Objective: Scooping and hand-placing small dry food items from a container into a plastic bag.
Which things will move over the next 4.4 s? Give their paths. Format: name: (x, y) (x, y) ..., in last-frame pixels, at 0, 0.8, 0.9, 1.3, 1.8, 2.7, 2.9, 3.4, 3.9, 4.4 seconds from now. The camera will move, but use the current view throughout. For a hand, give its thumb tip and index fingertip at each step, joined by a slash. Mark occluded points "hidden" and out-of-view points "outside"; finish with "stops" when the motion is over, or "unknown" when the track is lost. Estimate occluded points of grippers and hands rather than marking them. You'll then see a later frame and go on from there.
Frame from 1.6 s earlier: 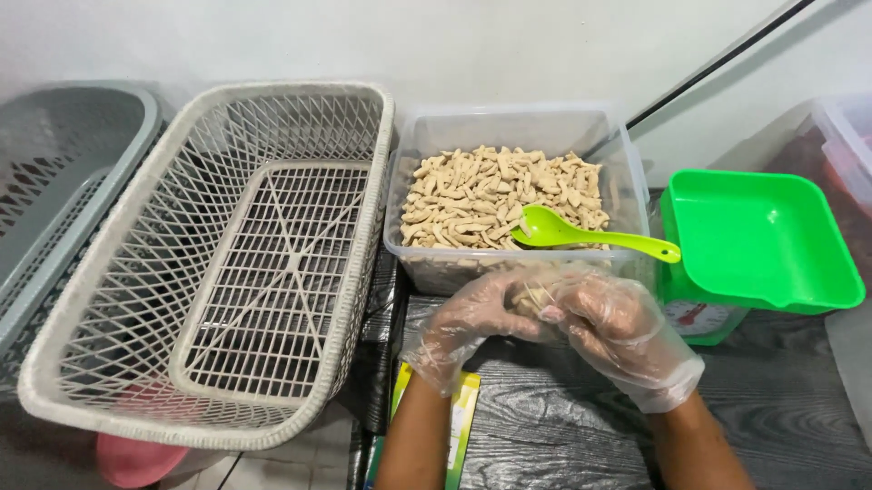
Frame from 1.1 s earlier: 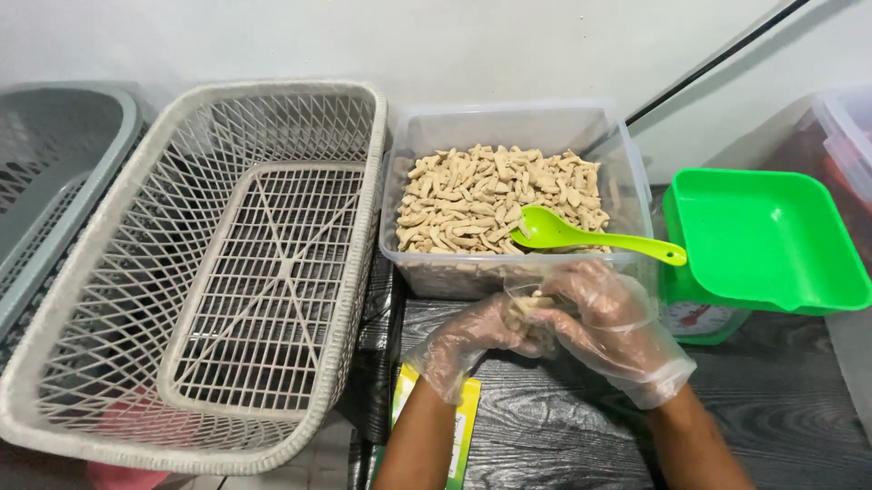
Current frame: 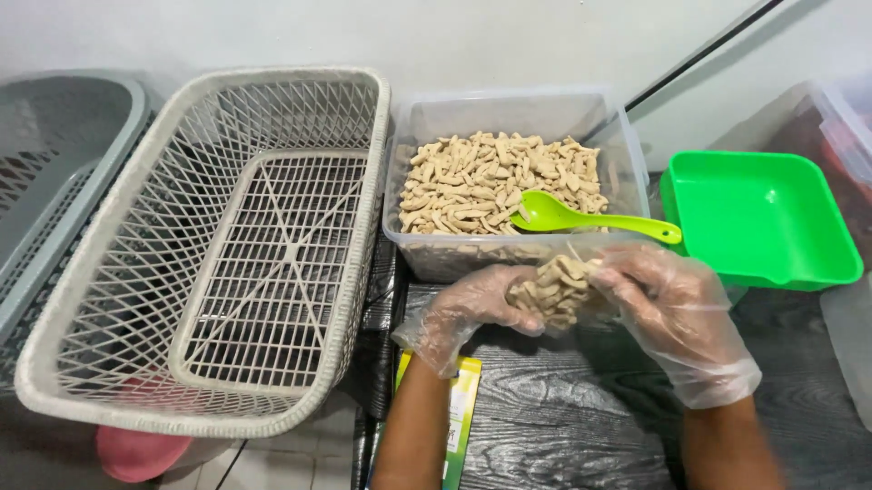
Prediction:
clear plastic bag of dry snacks: (556, 290) (584, 295) (582, 295) (552, 284) (533, 297) (588, 280) (594, 291) (554, 299) (541, 272) (544, 260)
left hand: (536, 331)/(555, 290) (531, 320)/(527, 315) (527, 320)/(519, 319) (500, 302)/(493, 298) (482, 323)/(482, 311) (534, 291)/(533, 286) (540, 298)/(539, 291) (509, 325)/(508, 319) (519, 314)/(515, 308) (522, 290)/(516, 292)
right hand: (599, 275)/(594, 271) (658, 284)/(653, 289) (654, 285)/(652, 290) (616, 281)/(615, 293) (595, 287)/(593, 290) (653, 288)/(648, 290) (659, 305)/(651, 302) (607, 285)/(603, 288) (551, 230)/(558, 240) (568, 218)/(584, 231)

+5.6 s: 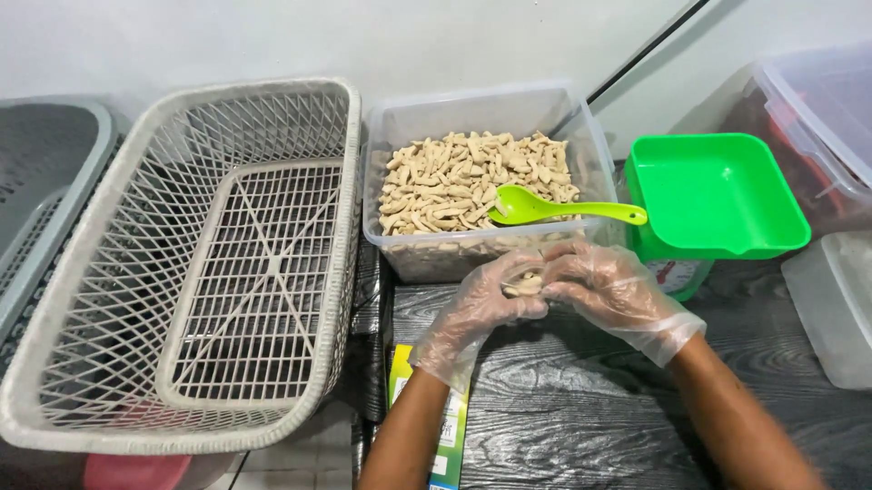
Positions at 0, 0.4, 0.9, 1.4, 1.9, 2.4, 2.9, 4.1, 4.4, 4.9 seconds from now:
clear plastic bag of dry snacks: (525, 284) (530, 284) (527, 285) (526, 286) (527, 288) (528, 289) (527, 291) (514, 290) (501, 285) (502, 279)
left hand: (559, 309)/(551, 253) (559, 318)/(559, 266) (565, 309)/(566, 269) (556, 311)/(554, 273) (555, 305)/(557, 275) (560, 303)/(559, 274) (564, 297)/(560, 275) (547, 292)/(544, 265) (536, 288)/(526, 251) (540, 292)/(527, 253)
right hand: (547, 284)/(543, 279) (564, 273)/(561, 266) (552, 277)/(548, 273) (572, 271)/(559, 258) (578, 274)/(564, 264) (573, 277)/(563, 264) (570, 275)/(564, 272) (563, 251)/(549, 232) (531, 248)/(520, 219) (519, 251)/(512, 236)

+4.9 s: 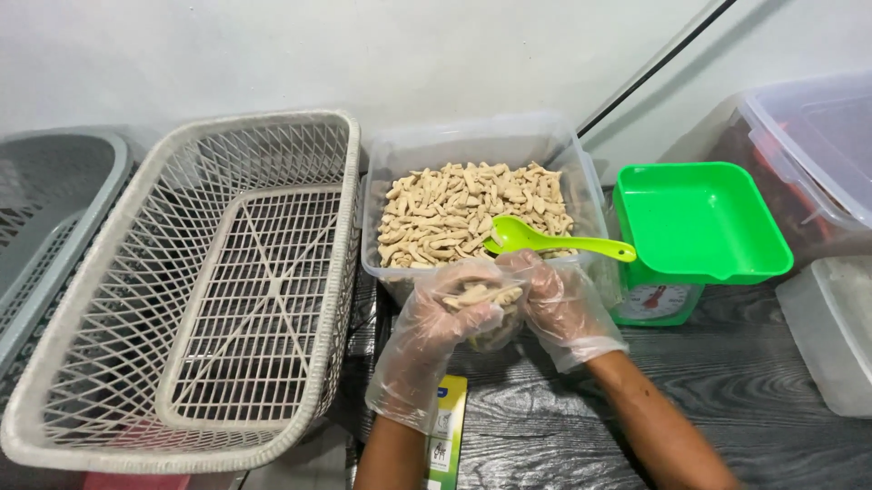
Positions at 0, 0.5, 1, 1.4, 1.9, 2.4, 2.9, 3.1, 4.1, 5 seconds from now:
clear plastic bag of dry snacks: (488, 305) (495, 305) (518, 312) (519, 315) (520, 317) (501, 319) (499, 308) (498, 299) (514, 290) (514, 300)
left hand: (521, 318)/(509, 280) (524, 316)/(527, 282) (547, 312)/(546, 295) (562, 306)/(559, 281) (557, 314)/(560, 282) (523, 299)/(545, 288) (515, 280)/(538, 271) (513, 264)/(536, 254) (501, 292)/(509, 279) (505, 297)/(498, 292)
right hand: (507, 277)/(499, 263) (521, 295)/(520, 285) (576, 282)/(561, 261) (557, 289)/(546, 278) (549, 294)/(545, 289) (530, 301)/(522, 284) (527, 291)/(524, 278) (526, 278)/(523, 264) (543, 285)/(540, 289) (538, 288)/(529, 289)

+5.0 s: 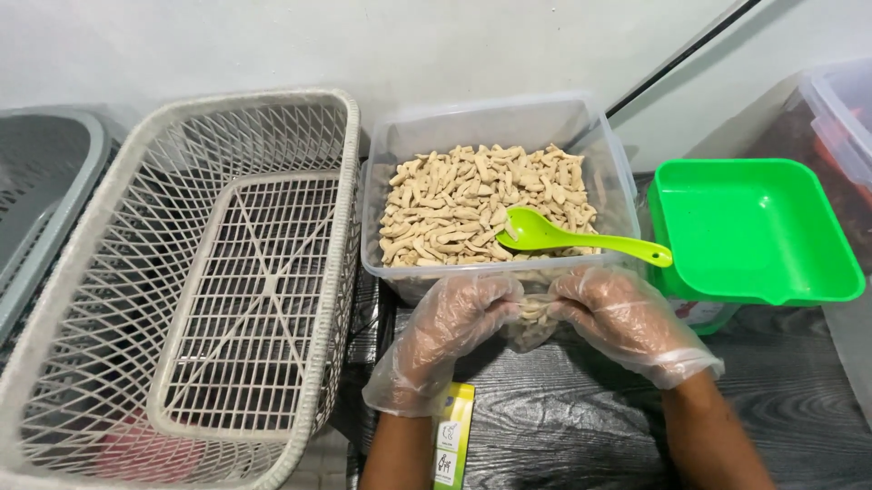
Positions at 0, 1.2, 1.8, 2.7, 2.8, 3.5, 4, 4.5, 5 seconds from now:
clear plastic bag of dry snacks: (533, 314) (574, 307) (802, 196) (803, 213) (809, 220) (808, 217) (806, 223) (805, 236) (796, 243)
green kitchen scale with tray: (748, 244) (748, 244) (748, 244) (748, 244) (748, 244) (748, 259) (753, 280) (737, 282) (737, 282)
left hand: (523, 312)/(515, 306) (592, 345)/(589, 270) (800, 205)/(796, 146) (790, 198)/(766, 174) (790, 202)/(759, 189) (790, 190)/(766, 195) (774, 187)/(763, 191) (762, 200)/(759, 200) (766, 215)/(765, 209)
right hand: (560, 302)/(550, 301) (624, 273)/(623, 279) outside outside outside (688, 325)/(705, 263) (691, 324)/(734, 263) (806, 391)/(794, 384) outside

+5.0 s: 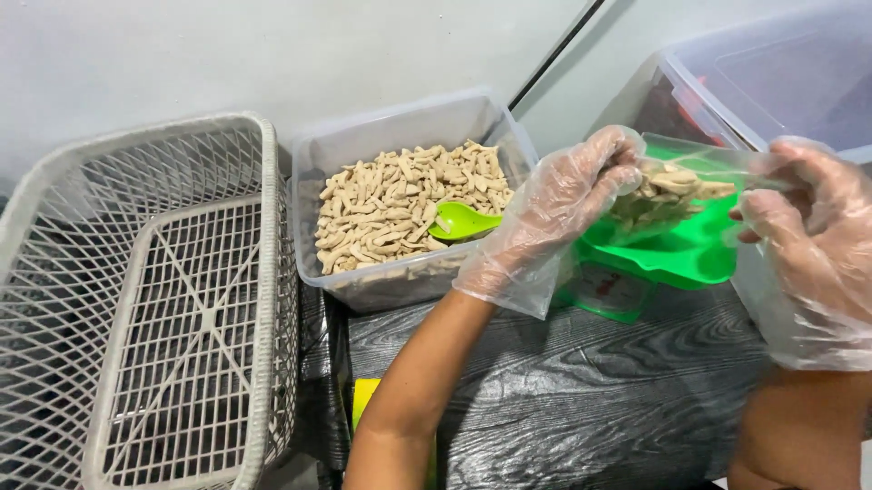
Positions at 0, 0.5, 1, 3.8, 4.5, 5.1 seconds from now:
clear plastic bag of dry snacks: (662, 191) (670, 194) (666, 189) (173, 184) (218, 198) (203, 184)
left hand: (630, 169)/(629, 164) (648, 179)/(656, 148) (649, 182)/(648, 127) (108, 141)/(95, 138) (182, 199)/(162, 161) outside
right hand: (753, 196)/(780, 146) (754, 180)/(756, 172) (733, 180)/(746, 154) (182, 130)/(188, 149) (208, 167)/(208, 179) (184, 290)/(207, 213)

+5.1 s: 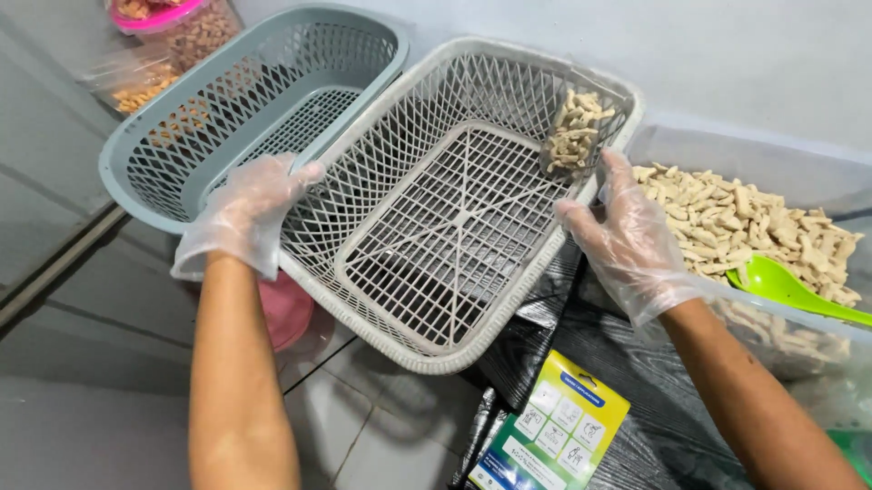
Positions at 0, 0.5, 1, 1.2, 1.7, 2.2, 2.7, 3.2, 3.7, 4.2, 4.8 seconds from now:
white lattice plastic basket: (447, 204) (445, 197) (443, 192) (442, 194) (443, 195) (477, 199) stops
blue-gray plastic basket: (256, 122) (240, 114) (252, 109) (251, 108) (255, 107) (616, 68) stops
empty clear plastic bag: hidden hidden hidden hidden hidden hidden (863, 407) outside (855, 385) (810, 390) (809, 405)
left hand: (330, 162)/(297, 175) (316, 139)/(295, 148) (333, 170)/(320, 132) (331, 177)/(320, 141) (330, 184)/(314, 137) (437, 142)/(442, 89) (811, 431)/(816, 392) (856, 400)/(834, 394) (829, 392)/(810, 391) (820, 405)/(793, 402) (838, 413)/(816, 392)
right hand: (559, 196)/(603, 143) (545, 198)/(565, 150) (561, 179)/(573, 140) (569, 173)/(580, 138) (577, 174)/(588, 143) (631, 366)/(607, 331) (792, 426)/(795, 409) (848, 439)/(857, 412) (821, 413)/(843, 403) (762, 404)/(757, 377) (771, 417)/(803, 399)

